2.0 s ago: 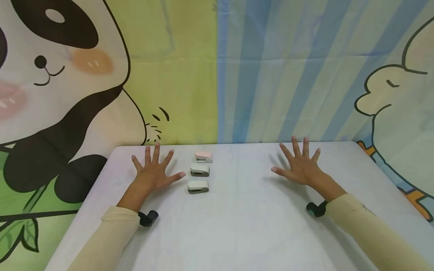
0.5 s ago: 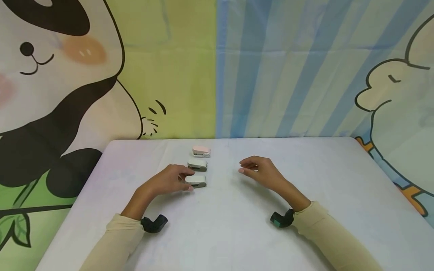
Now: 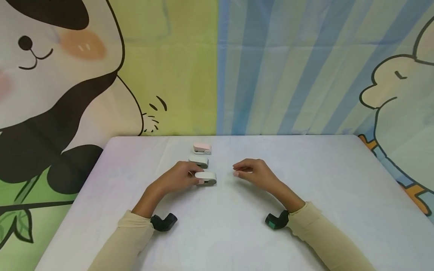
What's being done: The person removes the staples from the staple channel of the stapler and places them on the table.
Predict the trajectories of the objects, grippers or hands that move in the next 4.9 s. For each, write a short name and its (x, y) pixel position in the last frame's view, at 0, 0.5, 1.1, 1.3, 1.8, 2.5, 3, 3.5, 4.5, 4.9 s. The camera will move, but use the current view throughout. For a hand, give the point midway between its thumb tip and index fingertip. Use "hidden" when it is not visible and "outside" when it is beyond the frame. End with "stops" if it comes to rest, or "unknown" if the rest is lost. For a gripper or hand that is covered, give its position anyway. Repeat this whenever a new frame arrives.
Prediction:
white and olive stapler: (205, 178) (222, 181) (226, 185) (226, 187) (227, 186) (227, 186) (228, 187) (231, 189) (224, 190) (224, 190)
left hand: (200, 179) (218, 183) (223, 188) (220, 192) stops
right hand: (233, 171) (228, 178) (226, 186) (225, 188) (221, 189) (223, 188) (225, 187) (237, 187) (222, 190) (226, 192)

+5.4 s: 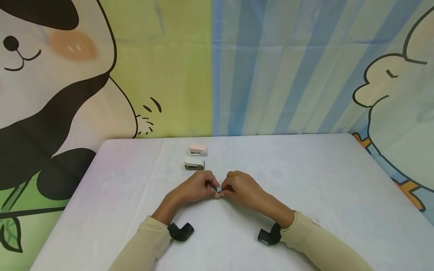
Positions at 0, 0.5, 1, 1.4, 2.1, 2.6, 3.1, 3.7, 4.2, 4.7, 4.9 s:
white and olive stapler: (220, 192) (223, 189) (222, 189) (223, 189) (228, 188) stops
small strip of silver staples: (219, 189) (220, 188) (219, 187) (221, 186) (231, 165) (233, 153) stops
right hand: (220, 193) (218, 189) (219, 188) (220, 186) (232, 166) (234, 153) (233, 150) (234, 148) (232, 166) (241, 182) (242, 184)

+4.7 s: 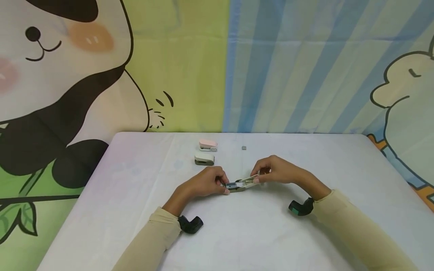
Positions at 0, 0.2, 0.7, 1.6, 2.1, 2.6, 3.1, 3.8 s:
white and olive stapler: (240, 184) (240, 184) (243, 182) (269, 156) (273, 147) stops
left hand: (226, 191) (226, 191) (230, 186) (258, 158) (261, 149) (259, 148) (260, 148) (249, 140)
right hand: (253, 180) (254, 182) (256, 179) (283, 154) (286, 144) (284, 142) (284, 139) (279, 130)

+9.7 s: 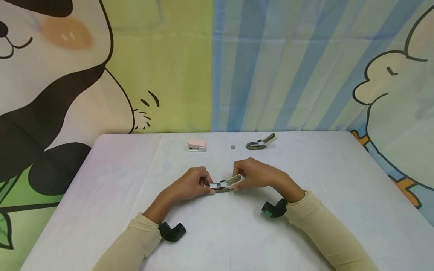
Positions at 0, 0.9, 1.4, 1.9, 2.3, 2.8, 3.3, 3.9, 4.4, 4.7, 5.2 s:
white and olive stapler: (224, 184) (220, 188) (215, 189) (216, 189) (216, 188) (218, 187) (220, 188) (224, 186) stops
small strip of silver staples: (214, 185) (214, 186) (213, 187) (213, 186) (213, 186) (215, 185) (216, 181) (232, 162) (237, 159) (236, 155) (230, 154)
right hand: (234, 185) (216, 187) (216, 191) (215, 187) (214, 186) (216, 185) (217, 181) (232, 162) (239, 160) (238, 155) (231, 153)

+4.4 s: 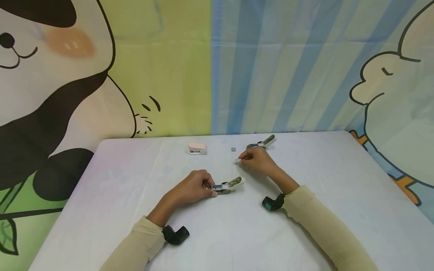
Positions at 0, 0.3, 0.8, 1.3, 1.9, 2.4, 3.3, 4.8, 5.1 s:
white and olive stapler: (226, 187) (225, 187) (225, 187) (225, 186) (226, 186) (225, 187) (227, 187) (248, 170) (257, 159)
left hand: (213, 192) (214, 192) (213, 191) (214, 192) (214, 191) (214, 191) (214, 192) (235, 174) (246, 163)
right hand: (239, 161) (238, 156) (232, 155) (233, 156) (230, 161) (233, 175) (236, 184) (256, 167) (268, 156)

